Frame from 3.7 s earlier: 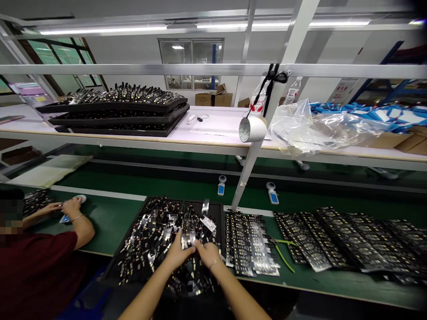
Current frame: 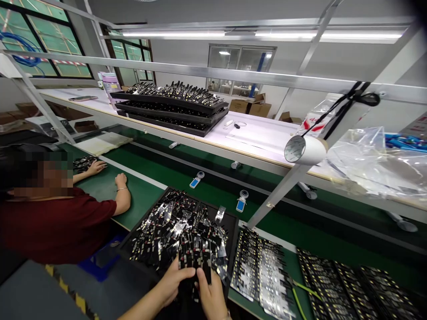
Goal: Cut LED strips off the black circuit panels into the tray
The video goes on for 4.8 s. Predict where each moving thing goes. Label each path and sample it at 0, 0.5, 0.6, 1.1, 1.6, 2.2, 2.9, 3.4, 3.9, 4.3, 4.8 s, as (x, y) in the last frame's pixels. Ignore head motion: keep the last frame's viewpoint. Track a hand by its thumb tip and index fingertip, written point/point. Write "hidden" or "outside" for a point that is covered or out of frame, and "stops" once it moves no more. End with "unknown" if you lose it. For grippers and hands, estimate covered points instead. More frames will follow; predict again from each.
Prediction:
black circuit panel: (274, 278) (274, 278) (274, 278) (275, 272) (263, 273) (197, 256) (200, 265) (198, 265) (198, 266) (194, 268) (196, 255)
left hand: (195, 269)/(194, 254) (199, 267)/(193, 251) (200, 259)/(195, 244) (174, 264)/(173, 253) (182, 274)/(183, 250) (171, 252)/(175, 241) (183, 269)/(182, 254) (183, 261)/(183, 251) (188, 272)/(185, 245) (180, 271)/(187, 254) (187, 260)/(184, 243)
right hand: (203, 269)/(198, 262) (201, 263)/(199, 267) (203, 256)/(199, 260) (268, 281)/(289, 284) (266, 281)/(274, 277) (204, 265)/(196, 281) unknown

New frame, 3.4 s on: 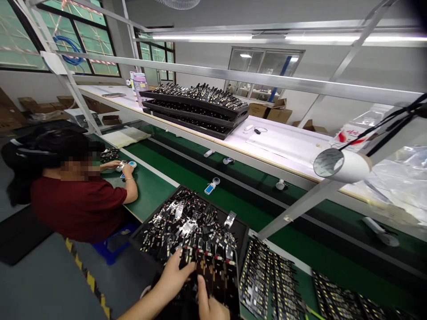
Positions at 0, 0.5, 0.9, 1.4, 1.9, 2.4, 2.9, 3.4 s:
black circuit panel: (208, 269) (209, 270) (204, 271) (207, 258) (202, 259) (205, 234) hidden hidden
black circuit panel: (286, 290) (286, 290) (286, 290) (286, 290) (286, 290) (286, 290) (287, 288) (297, 296)
left hand: (194, 262)/(194, 252) (198, 275)/(197, 246) (191, 272)/(199, 256) (198, 263)/(194, 244) (196, 261)/(198, 249) (203, 243)/(197, 225) (168, 263)/(165, 254) (186, 273)/(185, 261)

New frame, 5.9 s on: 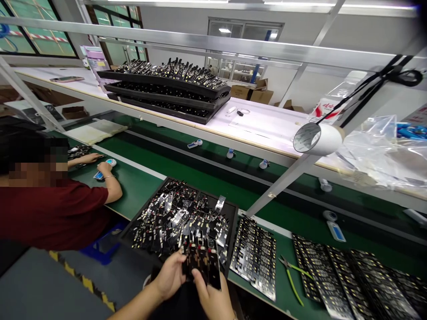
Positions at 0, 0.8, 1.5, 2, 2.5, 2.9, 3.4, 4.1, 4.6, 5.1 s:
black circuit panel: (202, 265) (201, 253) (198, 248) (198, 233) hidden hidden hidden hidden hidden hidden
black circuit panel: (265, 264) (265, 264) (265, 264) (265, 264) (270, 258) (273, 251) (229, 274) (208, 269) (208, 267) (204, 263)
left hand: (193, 257)/(196, 248) (198, 253)/(195, 239) (199, 256)/(192, 243) (196, 231)/(190, 217) (163, 261)/(160, 250) (175, 252)/(176, 246) (192, 267)/(193, 253) (189, 261)/(186, 247) (183, 246)/(183, 237) (193, 264)/(190, 242)

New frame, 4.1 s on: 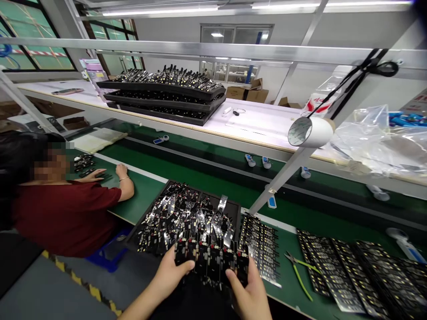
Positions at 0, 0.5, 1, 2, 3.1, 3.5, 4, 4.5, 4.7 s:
black circuit panel: (211, 261) (211, 259) (207, 256) (206, 248) (204, 236) hidden hidden hidden hidden
black circuit panel: (268, 252) (268, 252) (268, 252) (268, 252) (268, 252) (268, 252) (274, 248) (239, 278) (234, 283)
left hand: (194, 259)/(191, 247) (187, 245)/(188, 237) (198, 262)/(194, 241) (202, 255)/(200, 236) unknown
right hand: (231, 268)/(238, 250) (228, 265)/(235, 251) (217, 265)/(227, 249) (211, 255)/(215, 241) (214, 227)/(218, 223) (259, 272)/(265, 268) (264, 258)/(265, 251) (258, 287)/(246, 275) (247, 288)/(240, 285)

